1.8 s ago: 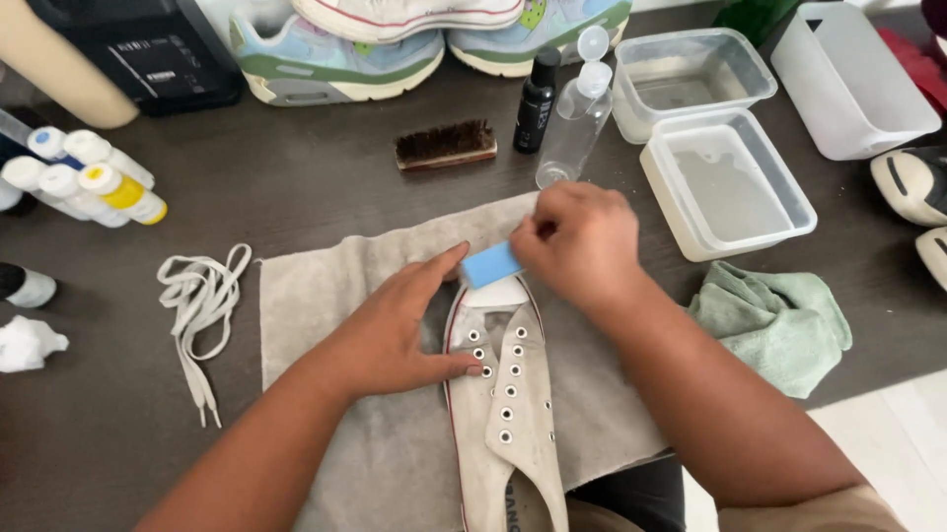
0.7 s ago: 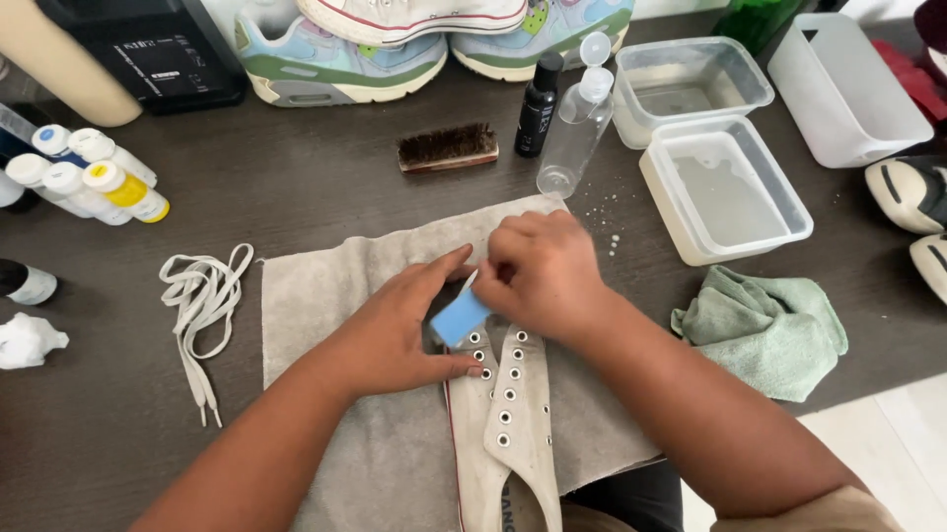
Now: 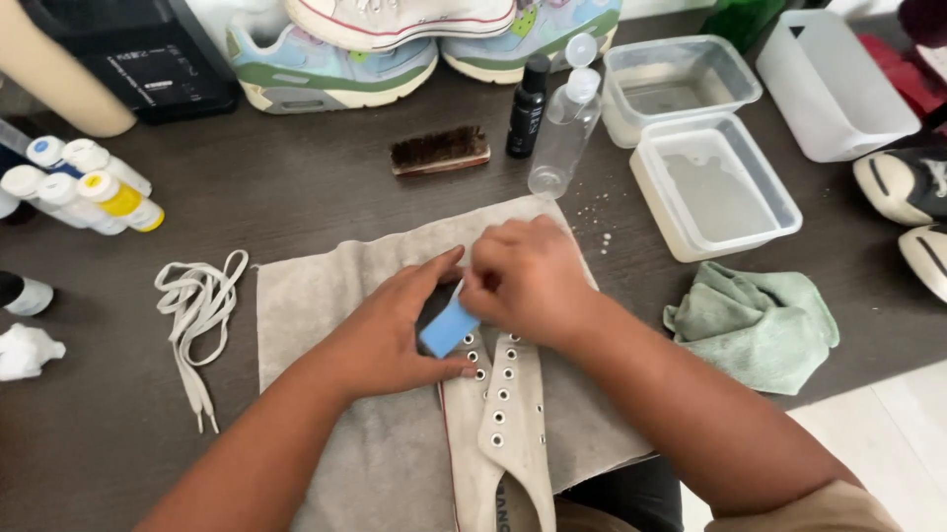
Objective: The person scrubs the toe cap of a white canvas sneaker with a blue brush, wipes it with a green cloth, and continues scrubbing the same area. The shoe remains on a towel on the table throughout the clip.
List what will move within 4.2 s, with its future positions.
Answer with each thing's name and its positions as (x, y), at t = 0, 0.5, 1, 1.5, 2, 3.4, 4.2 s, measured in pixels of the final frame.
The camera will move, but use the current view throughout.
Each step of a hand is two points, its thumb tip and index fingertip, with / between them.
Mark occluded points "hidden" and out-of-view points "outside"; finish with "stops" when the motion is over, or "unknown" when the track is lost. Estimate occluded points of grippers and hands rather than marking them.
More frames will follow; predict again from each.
blue scrub brush: (450, 327) (492, 274) (494, 294) (493, 306) (509, 289) (503, 304) (482, 311)
left hand: (473, 374)/(460, 248) (469, 371)/(457, 250) (471, 372)/(458, 253) (469, 374)/(457, 254) (466, 377)/(457, 255) (468, 377)/(458, 256) (492, 325)/(495, 275)
right hand: (467, 272)/(495, 285) (517, 229)/(538, 237) (514, 242)/(536, 252) (508, 253)/(531, 265) (528, 239)/(553, 249) (518, 252)/(540, 263) (499, 239)/(500, 270)

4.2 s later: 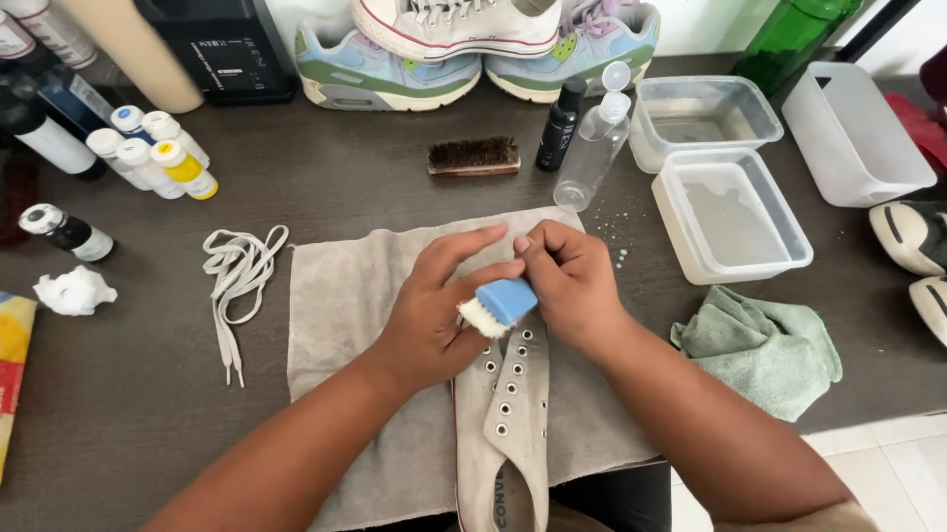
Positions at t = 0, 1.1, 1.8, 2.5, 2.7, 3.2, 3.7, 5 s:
blue scrub brush: (502, 301) (496, 270) (525, 309) (514, 272) (547, 318) (521, 266) (526, 293) (519, 260)
left hand: (511, 312)/(520, 267) (480, 222)/(451, 230) (505, 259)/(479, 263) (492, 236)/(469, 249) (531, 275)/(502, 282) (494, 229)/(467, 246) (499, 254)/(480, 263) (489, 227)/(463, 248)
right hand: (524, 239)/(522, 268) (478, 397)/(501, 388) (492, 438)/(522, 418) (497, 441)/(527, 420) (499, 440)/(524, 419) (497, 439)/(528, 419) (508, 432)/(536, 404) (501, 429)/(533, 403)

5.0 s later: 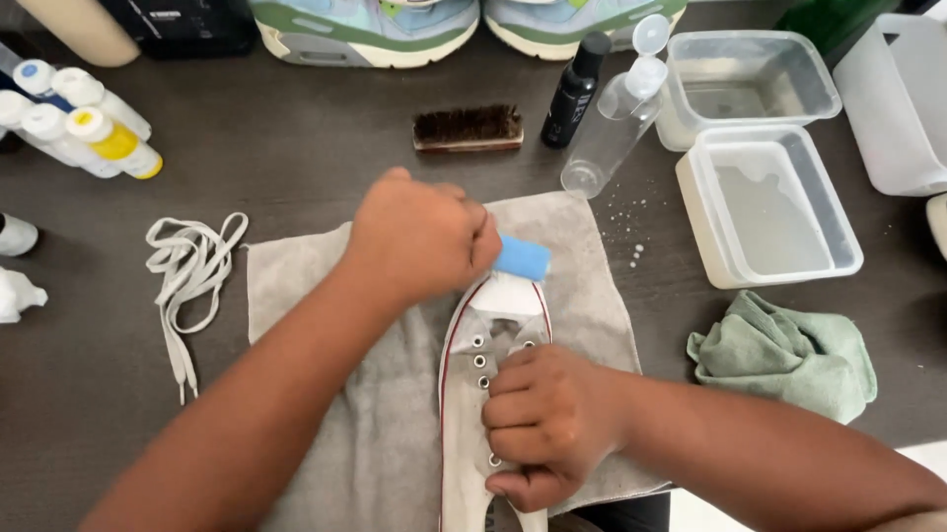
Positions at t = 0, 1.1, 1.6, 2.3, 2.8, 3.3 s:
blue scrub brush: (518, 259) (564, 319) (542, 268) (516, 257) (523, 248) (499, 297)
left hand: (483, 220)/(453, 242) (536, 283)/(501, 294) (505, 236)/(475, 256) (485, 232)/(457, 256) (490, 205)/(452, 239) (473, 262)/(450, 280)

